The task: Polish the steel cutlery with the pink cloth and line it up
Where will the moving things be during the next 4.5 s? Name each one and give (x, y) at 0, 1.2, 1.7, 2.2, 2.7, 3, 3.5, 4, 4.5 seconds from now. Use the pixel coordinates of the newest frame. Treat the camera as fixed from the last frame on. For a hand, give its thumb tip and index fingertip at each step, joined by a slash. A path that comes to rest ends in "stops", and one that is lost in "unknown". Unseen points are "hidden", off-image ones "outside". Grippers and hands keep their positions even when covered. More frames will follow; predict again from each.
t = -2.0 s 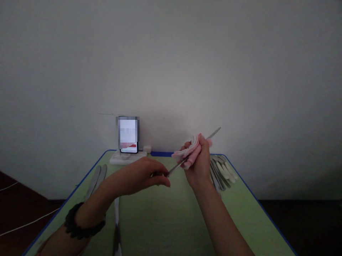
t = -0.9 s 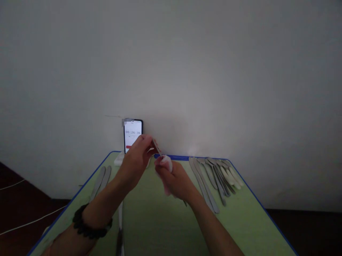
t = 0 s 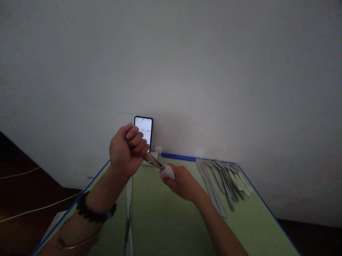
steel table knife: (149, 158) (139, 150) (157, 158) (187, 176) (194, 182) (195, 183) (196, 190) (202, 189) (205, 188)
pink and white cloth: (168, 172) (172, 176) (172, 186) (184, 192) stops
left hand: (134, 126)/(126, 140) (109, 117)/(117, 136) (130, 126)/(135, 145) (186, 163)/(181, 160) (192, 170)/(189, 160) (192, 174)/(189, 161) (195, 182)/(192, 172) (206, 188)/(199, 169) (208, 187)/(203, 171)
right hand: (163, 176)/(164, 177) (167, 182)/(171, 170) (167, 170)/(169, 180) (195, 193)/(196, 202) (198, 201)/(196, 188) (201, 200)/(198, 187) (212, 197)/(205, 186) (215, 200)/(207, 185) (212, 194)/(207, 185)

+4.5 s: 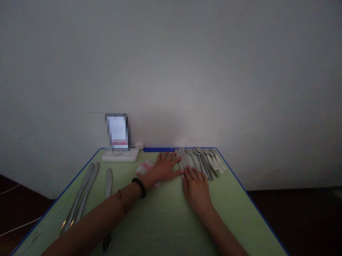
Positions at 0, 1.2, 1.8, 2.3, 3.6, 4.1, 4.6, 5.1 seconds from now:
steel table knife: (108, 206) hidden (129, 192) (138, 184) (146, 178) stops
pink and white cloth: (148, 173) (133, 176) (143, 166) (151, 161) (143, 165) (140, 165) (141, 163) (144, 162)
right hand: (186, 176)/(183, 170) (144, 190)/(143, 173) (150, 175)/(153, 163) (157, 163)/(159, 157) (150, 166)/(154, 170) (150, 170)/(151, 169) (150, 170)/(151, 170) (153, 167)/(154, 166)

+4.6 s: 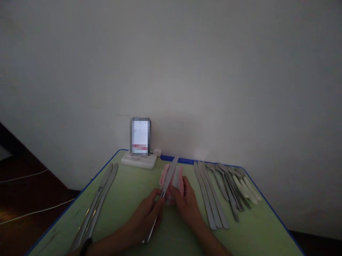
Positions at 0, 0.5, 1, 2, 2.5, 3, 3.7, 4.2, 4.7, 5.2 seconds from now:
steel table knife: (163, 193) (165, 192) (164, 189) (166, 186) (162, 185) (166, 186) (162, 186) (166, 191) (169, 183) (167, 186)
pink and white cloth: (172, 181) (174, 180) (175, 181) (178, 179) (175, 181) (175, 176) (174, 176) (174, 178) (176, 174) (174, 176)
left hand: (166, 195)/(166, 197) (167, 197)/(167, 206) (167, 194)/(166, 205) (165, 193)/(164, 187) (161, 190)/(161, 194) (165, 192)/(162, 192) (163, 193)/(164, 187) (162, 193)/(168, 189) (162, 190)/(166, 186) (165, 192)/(162, 187)
right hand: (172, 186)/(174, 185) (176, 183)/(176, 182) (174, 182)/(175, 177) (181, 176)/(172, 181) (178, 179)/(174, 182) (190, 176)/(180, 178) (178, 180)/(175, 176) (178, 179)/(172, 177) (180, 176)/(174, 175) (179, 178)/(172, 179)

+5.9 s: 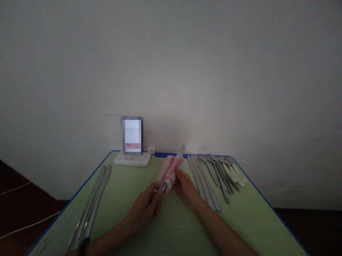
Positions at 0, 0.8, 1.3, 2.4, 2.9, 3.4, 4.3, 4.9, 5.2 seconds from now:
steel table knife: (166, 184) (166, 184) (163, 181) (156, 175) (169, 169) (159, 175) (161, 175) (159, 176) (170, 170)
pink and white cloth: (169, 171) (172, 170) (169, 168) (157, 162) (177, 150) (160, 163) (163, 161) (160, 166) (177, 152)
left hand: (164, 189)/(164, 191) (163, 191)/(165, 195) (161, 185)/(162, 193) (157, 180)/(157, 196) (160, 185)/(158, 202) (158, 182)/(156, 198) (160, 183)/(157, 201) (159, 182)/(156, 199) (162, 186)/(158, 203)
right hand: (175, 168)/(170, 175) (173, 169)/(172, 173) (173, 167)/(171, 166) (158, 154)/(153, 155) (176, 140)/(170, 143) (160, 152)/(153, 160) (166, 149)/(164, 163) (157, 154)/(160, 169) (179, 141)/(175, 156)

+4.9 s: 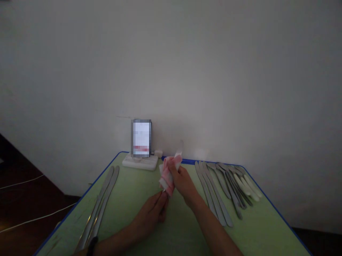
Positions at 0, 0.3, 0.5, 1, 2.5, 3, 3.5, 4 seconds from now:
steel table knife: (167, 183) (179, 178) (180, 177) (170, 176) (175, 183) (175, 183) (172, 184) (176, 183)
pink and white cloth: (169, 173) (187, 160) (189, 160) (171, 168) (178, 165) (179, 165) (174, 170) (181, 166)
left hand: (168, 190)/(164, 208) (171, 194)/(166, 213) (168, 193)/(170, 208) (164, 192)/(167, 186) (172, 198)/(165, 220) (172, 198)/(165, 221) (171, 196)/(165, 220) (172, 199)/(164, 224)
right hand: (167, 160)/(169, 175) (190, 148)/(185, 163) (194, 147)/(188, 163) (169, 159)/(171, 170) (178, 154)/(173, 161) (179, 154)/(175, 160) (175, 155)/(172, 165) (183, 152)/(179, 163)

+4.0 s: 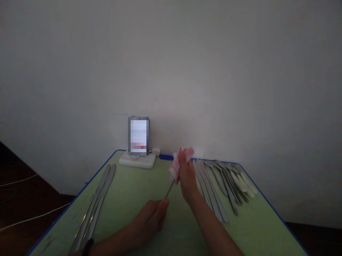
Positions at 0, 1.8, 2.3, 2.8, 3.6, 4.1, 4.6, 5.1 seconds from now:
steel table knife: (174, 181) (175, 180) (189, 177) (193, 176) (181, 177) (179, 178) (179, 179) (187, 174)
pink and white cloth: (179, 164) (180, 164) (200, 156) (217, 154) (191, 162) (187, 161) (186, 162) (197, 155)
left hand: (169, 196)/(161, 221) (169, 199)/(163, 219) (172, 210)/(162, 230) (161, 190)/(159, 211) (165, 192)/(159, 208) (171, 201)/(166, 211) (167, 196)/(163, 209) (167, 198)/(161, 213)
right hand: (181, 149)/(177, 161) (185, 151)/(176, 166) (207, 141)/(197, 153) (230, 138)/(219, 145) (198, 151)/(189, 163) (191, 148)/(183, 160) (192, 149)/(180, 163) (204, 143)/(193, 153)

